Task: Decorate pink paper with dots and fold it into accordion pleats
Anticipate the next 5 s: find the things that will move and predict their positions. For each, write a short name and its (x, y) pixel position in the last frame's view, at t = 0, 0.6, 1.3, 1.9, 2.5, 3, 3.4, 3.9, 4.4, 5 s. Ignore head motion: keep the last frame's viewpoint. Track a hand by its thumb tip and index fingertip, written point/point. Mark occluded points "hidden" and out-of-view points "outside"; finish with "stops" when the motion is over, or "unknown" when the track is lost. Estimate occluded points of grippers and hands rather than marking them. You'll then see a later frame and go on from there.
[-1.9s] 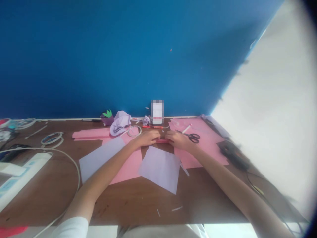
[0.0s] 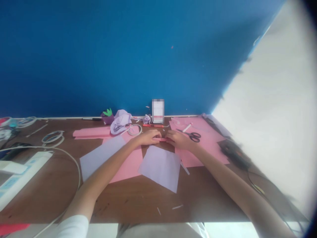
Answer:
left hand: (159, 141)/(161, 139) (159, 141)/(162, 138) (158, 141)/(159, 139) (162, 140)/(161, 140) (161, 140)/(161, 140) (161, 139)/(160, 141) (158, 139)/(158, 140) (154, 139)/(157, 137) (150, 139)/(157, 135) (161, 141)/(162, 140)
right hand: (167, 140)/(166, 140) (167, 140)/(164, 139) (167, 140)/(164, 141) (166, 141)/(164, 141) (167, 139)/(164, 141) (170, 138)/(165, 141) (170, 138)/(168, 139) (171, 138)/(164, 141) (173, 138)/(169, 141) (167, 141)/(167, 140)

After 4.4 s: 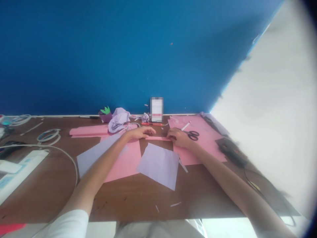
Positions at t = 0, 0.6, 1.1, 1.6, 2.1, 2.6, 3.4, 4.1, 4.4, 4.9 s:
pink accordion-pleated paper: (159, 138) (161, 138) (163, 131) (163, 126) (165, 126) (163, 129) stops
left hand: (149, 137)/(156, 133) (160, 139)/(160, 138) (161, 132)/(160, 134) (160, 127)/(160, 129) (164, 130)/(165, 132) (166, 134)/(167, 129) (164, 132)/(168, 134) (166, 132)/(167, 130) (166, 131)/(166, 129) (166, 130)/(167, 127)
right hand: (172, 136)/(168, 139) (165, 139)/(165, 139) (167, 131)/(167, 132) (168, 125)/(167, 121) (171, 124)/(169, 125) (167, 128)/(166, 117) (166, 127)/(167, 120) stops

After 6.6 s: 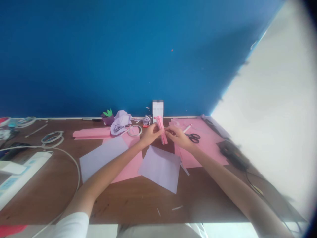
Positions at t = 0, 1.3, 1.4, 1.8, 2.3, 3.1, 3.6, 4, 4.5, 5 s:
left hand: (163, 130)/(163, 126) (163, 134)/(164, 133) (163, 134)/(164, 134) (161, 132)/(162, 134) (160, 134)/(160, 136) (160, 133)/(159, 135) (163, 135)/(165, 133) stops
right hand: (166, 132)/(164, 133) (165, 137)/(163, 136) (166, 137)/(163, 136) (163, 141)/(164, 128) (161, 136)/(163, 120) (165, 131)/(163, 121) (169, 128)/(167, 126) (165, 132)/(163, 131) stops

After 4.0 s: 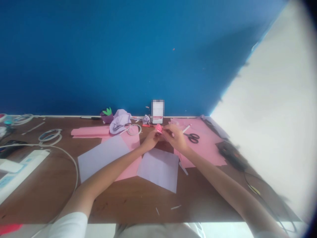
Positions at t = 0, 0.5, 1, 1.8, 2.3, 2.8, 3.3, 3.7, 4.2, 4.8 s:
pink accordion-pleated paper: (159, 130) (158, 131) (160, 132) (158, 136) (158, 136) (158, 136) (158, 136) (158, 136) (158, 136) (155, 137)
right hand: (165, 131)/(163, 131) (164, 133)/(161, 132) (165, 132)/(162, 132) (161, 138)/(159, 132) (160, 139)/(160, 130) (160, 139)/(160, 133) (161, 138)/(159, 132) (161, 138)/(159, 132) (161, 138)/(160, 131) (161, 140)/(157, 135)

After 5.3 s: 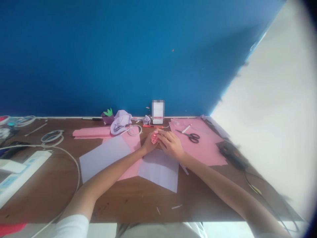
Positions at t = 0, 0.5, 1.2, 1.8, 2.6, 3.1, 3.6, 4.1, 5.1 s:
pink accordion-pleated paper: (155, 138) (157, 135) (158, 130) (162, 130) (163, 131) (165, 135) (163, 136) (156, 129) (157, 131)
left hand: (163, 138)/(163, 136) (163, 137)/(164, 133) (163, 136)/(164, 134) (161, 134)/(162, 134) (162, 134)/(162, 133) (164, 134)/(167, 136) (164, 137)/(164, 135) (158, 131)/(158, 129) (159, 132)/(158, 130)
right hand: (161, 141)/(155, 136) (161, 137)/(159, 130) (161, 136)/(161, 126) (170, 125)/(168, 122) (169, 129)/(169, 126) (169, 131)/(169, 128) (167, 133)/(167, 134) (164, 137)/(163, 134) (165, 137)/(164, 133)

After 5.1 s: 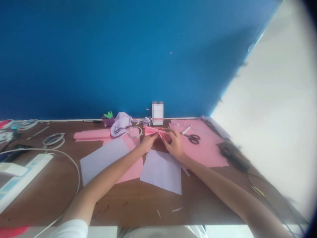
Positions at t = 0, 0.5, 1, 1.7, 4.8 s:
pink accordion-pleated paper: (157, 132) (157, 131) (159, 132) (149, 124) (130, 136)
left hand: (159, 134)/(158, 131) (159, 132)/(160, 130) (159, 133)/(160, 130) (154, 127)/(152, 126) (179, 165)/(183, 160)
right hand: (165, 138)/(164, 135) (165, 138)/(163, 138) (164, 141)/(160, 137) (167, 141)/(163, 139) (224, 120)/(222, 120)

